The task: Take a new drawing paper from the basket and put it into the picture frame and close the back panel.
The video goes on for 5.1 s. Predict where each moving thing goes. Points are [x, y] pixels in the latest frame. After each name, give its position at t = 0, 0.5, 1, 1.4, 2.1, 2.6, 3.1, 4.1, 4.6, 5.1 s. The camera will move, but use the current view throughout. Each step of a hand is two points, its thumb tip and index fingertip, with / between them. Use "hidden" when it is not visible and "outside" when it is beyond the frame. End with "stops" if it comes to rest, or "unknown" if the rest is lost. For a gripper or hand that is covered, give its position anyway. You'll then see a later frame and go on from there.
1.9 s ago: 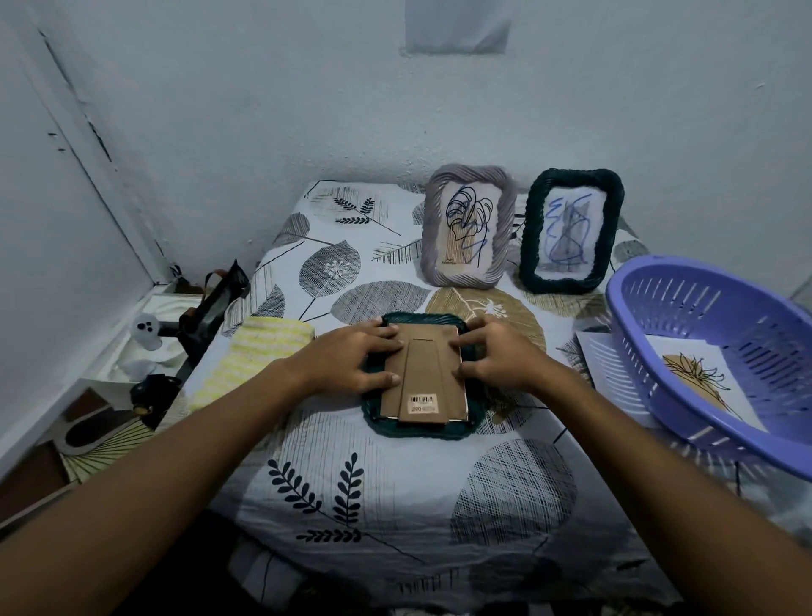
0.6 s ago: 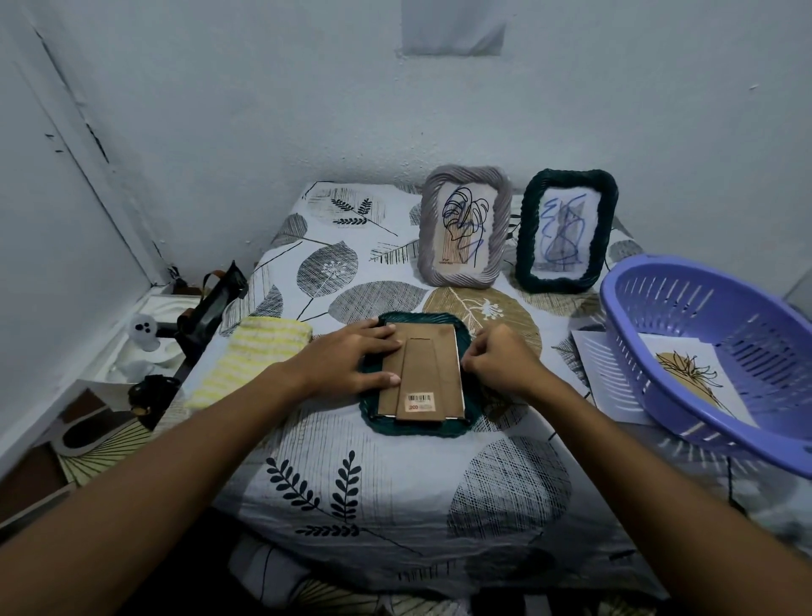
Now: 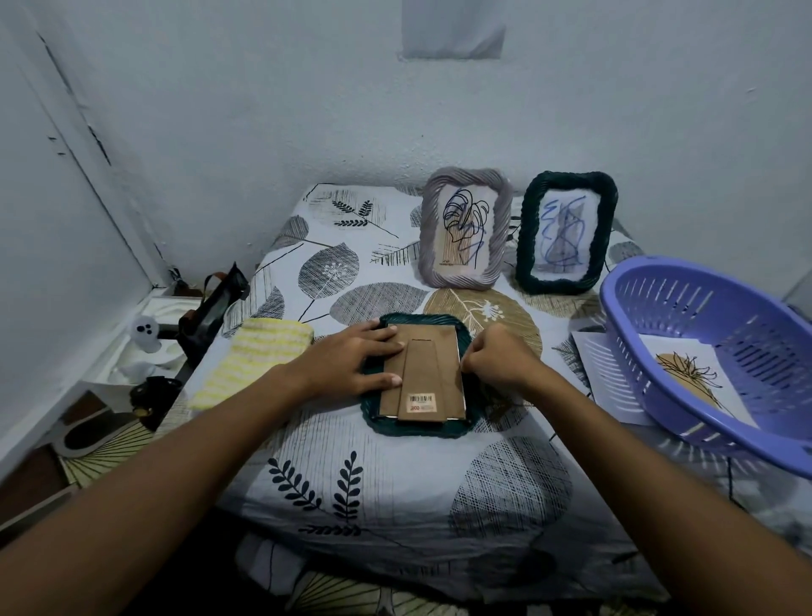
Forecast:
left hand: [402, 382]/[404, 339] [401, 368]/[405, 342] [390, 390]/[400, 364] [409, 345]/[419, 330] [378, 327]/[389, 319] [383, 327]/[389, 321] [395, 327]/[387, 321] [397, 331]/[390, 316] [380, 413]/[368, 403] [383, 413]/[372, 406]
right hand: [472, 360]/[467, 369] [476, 327]/[462, 325] [464, 359]/[455, 364] [467, 316]/[454, 315] [464, 324]/[452, 322] [463, 326]/[453, 320] [461, 326]/[451, 321] [455, 326]/[451, 323] [470, 415]/[476, 411] [465, 419]/[473, 413]

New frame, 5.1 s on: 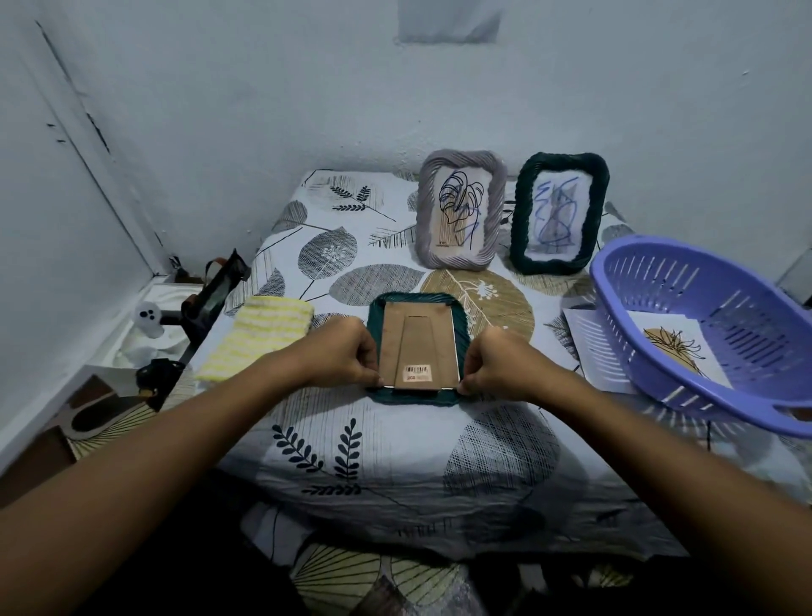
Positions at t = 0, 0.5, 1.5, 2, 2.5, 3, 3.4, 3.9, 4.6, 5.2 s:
left hand: [381, 384]/[370, 378] [382, 386]/[369, 384] [378, 378]/[373, 384] [370, 376]/[376, 374] [372, 376]/[376, 377] [394, 385]/[399, 362] [394, 387]/[393, 370] [397, 385]/[397, 367] [368, 371]/[384, 359] [381, 387]/[374, 381]
right hand: [459, 389]/[466, 383] [460, 385]/[468, 373] [459, 383]/[467, 379] [458, 383]/[466, 380] [460, 382]/[456, 381] [466, 383]/[459, 386] [468, 384]/[459, 383] [463, 383]/[452, 381] [461, 385]/[452, 382] [448, 389]/[437, 362]

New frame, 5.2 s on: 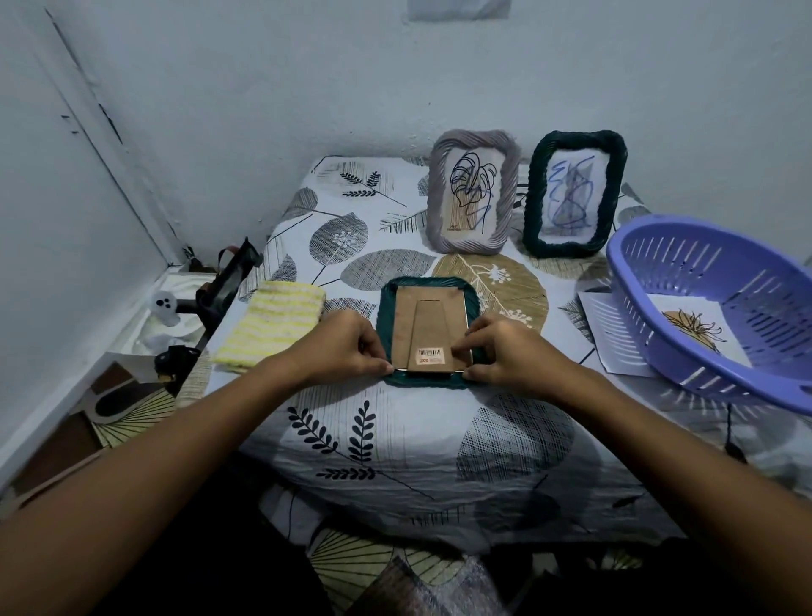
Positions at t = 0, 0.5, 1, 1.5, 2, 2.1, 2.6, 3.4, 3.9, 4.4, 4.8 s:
dark green picture frame with rose drawing: [430, 331] [429, 332] [429, 330] [429, 330] [458, 273] [472, 278] [486, 302] [452, 289] [442, 283] [426, 276] [430, 277]
left hand: [393, 370]/[386, 364] [388, 364]/[385, 367] [392, 364]/[381, 360] [376, 333]/[374, 330] [400, 304]/[404, 292] [415, 311]/[420, 297] [435, 335]/[441, 323] [429, 218]/[431, 234] [400, 244]/[390, 245] [382, 242]/[393, 233] [386, 237]/[396, 230]
right hand: [460, 371]/[449, 345] [460, 370]/[447, 344] [465, 352]/[459, 342] [474, 329]/[484, 339] [489, 258]/[465, 268] [501, 255]/[460, 269] [541, 227]/[470, 249] [489, 230]/[479, 245] [486, 212]/[491, 223] [478, 241]/[469, 252] [478, 256]/[466, 264]

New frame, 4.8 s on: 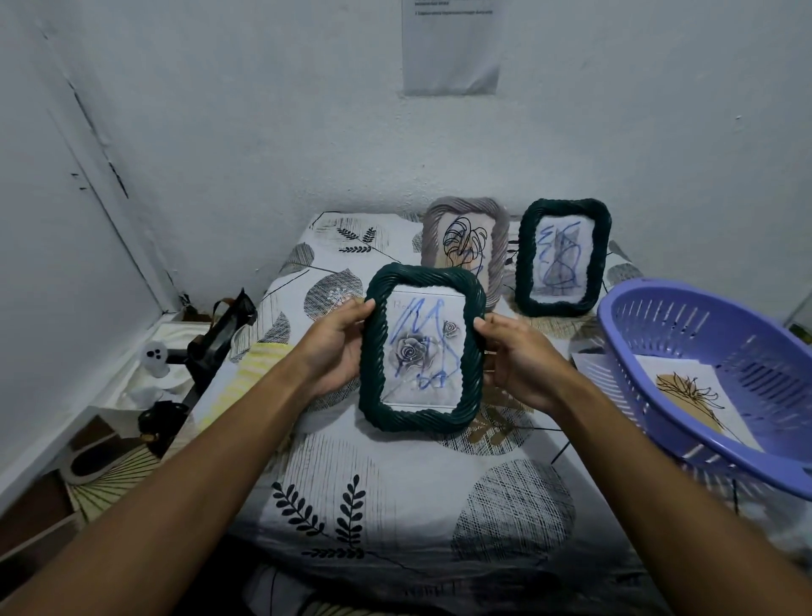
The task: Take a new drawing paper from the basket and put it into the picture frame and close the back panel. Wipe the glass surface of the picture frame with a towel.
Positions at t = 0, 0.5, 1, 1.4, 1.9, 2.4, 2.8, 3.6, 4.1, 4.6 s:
dark green picture frame with rose drawing: [422, 348] [423, 348] [427, 349] [426, 346] [425, 340] [430, 379] [438, 395] stops
yellow striped towel: [251, 384] [251, 384] [251, 384] [251, 384] [251, 384] [251, 384] [251, 384] [251, 384] [219, 401] [269, 365]
left hand: [379, 305]/[390, 296] [375, 306]/[401, 301] [380, 313]/[390, 313] [380, 310]/[383, 313] [376, 300]/[402, 313] [385, 332]/[401, 341] [390, 362]/[385, 370] [248, 354]/[247, 349] [226, 381]/[227, 389] [236, 343]/[244, 365]
right hand: [471, 322]/[459, 331] [470, 323]/[461, 331] [473, 334]/[470, 342] [473, 336]/[470, 342] [471, 335]/[467, 333] [465, 356]/[458, 366] [468, 369]/[476, 377] [358, 366]/[355, 373] [272, 393]/[294, 391] [328, 343]/[304, 338]

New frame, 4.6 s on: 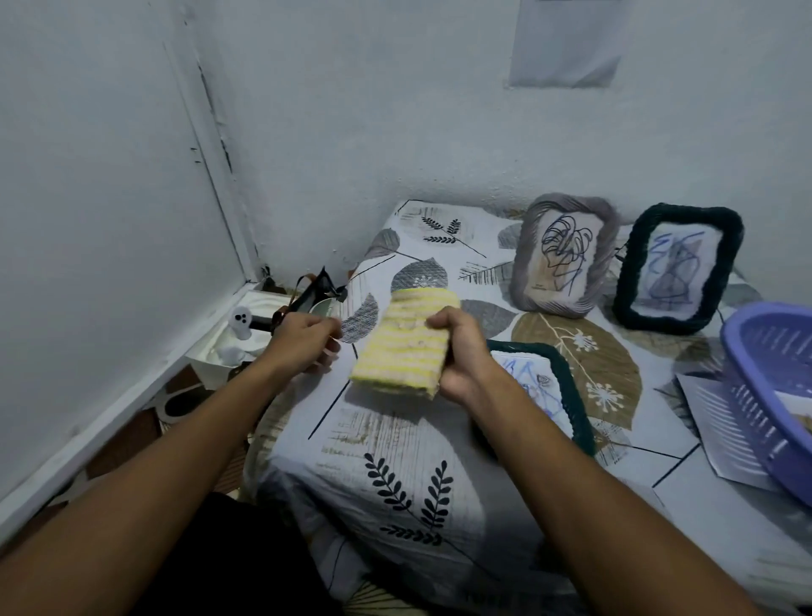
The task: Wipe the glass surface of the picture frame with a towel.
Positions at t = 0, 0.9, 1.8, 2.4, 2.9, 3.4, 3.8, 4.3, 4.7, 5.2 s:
yellow striped towel: [407, 340] [558, 312] [540, 372] [541, 373] [540, 365] [546, 359] [561, 403] [534, 387] [541, 398] [563, 362]
left hand: [338, 317]/[341, 339] [501, 414]/[484, 349] [500, 415]/[489, 348] [499, 418]/[487, 347] [499, 418]/[488, 348] [498, 420]/[484, 349] stops
right hand: [428, 329]/[404, 320] [572, 330]/[563, 292] [525, 404]/[508, 390] [521, 397]/[509, 389] [511, 391]/[502, 384] [525, 382]/[515, 369] [553, 432]/[528, 429] [522, 404]/[500, 398] [535, 418]/[503, 414] [560, 376]/[532, 365]

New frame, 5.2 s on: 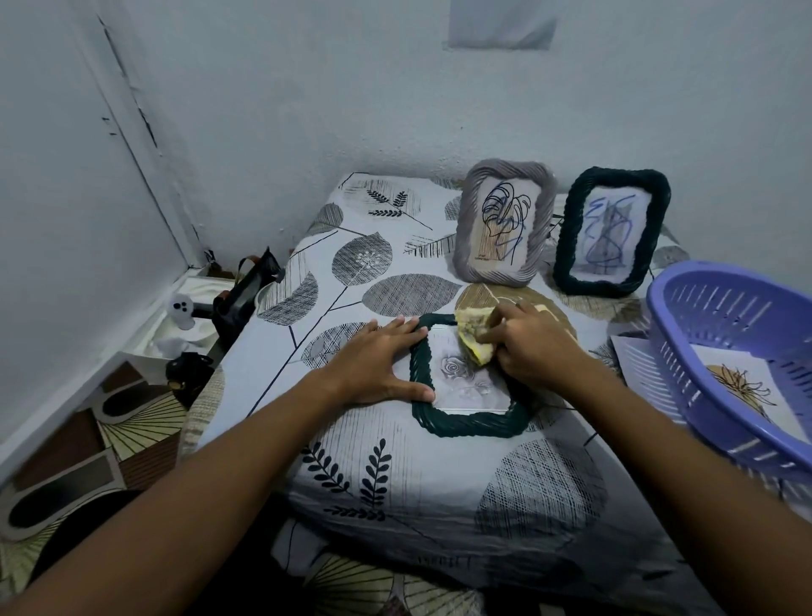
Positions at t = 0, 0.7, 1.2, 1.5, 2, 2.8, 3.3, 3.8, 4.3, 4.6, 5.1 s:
yellow striped towel: [495, 330] [492, 324] [508, 373] [497, 328] [498, 364] [501, 366] [476, 299] [350, 338] [317, 365] [325, 364] [325, 364]
left hand: [437, 398]/[425, 323] [436, 394]/[426, 323] [435, 395]/[424, 323] [436, 396]/[425, 323] [437, 398]/[424, 323] [435, 397]/[425, 322] [417, 316]/[421, 296] [350, 318]/[354, 318] [324, 338]/[290, 344] [333, 317]/[317, 294] [422, 340]/[408, 341]
right hand: [499, 345]/[473, 336] [499, 334]/[475, 322] [532, 409]/[503, 404] [480, 354]/[468, 333] [515, 395]/[485, 394] [500, 382]/[481, 372] [493, 291]/[478, 262] [384, 323]/[378, 316] [366, 345]/[376, 351] [415, 317]/[419, 326] [522, 354]/[522, 363]

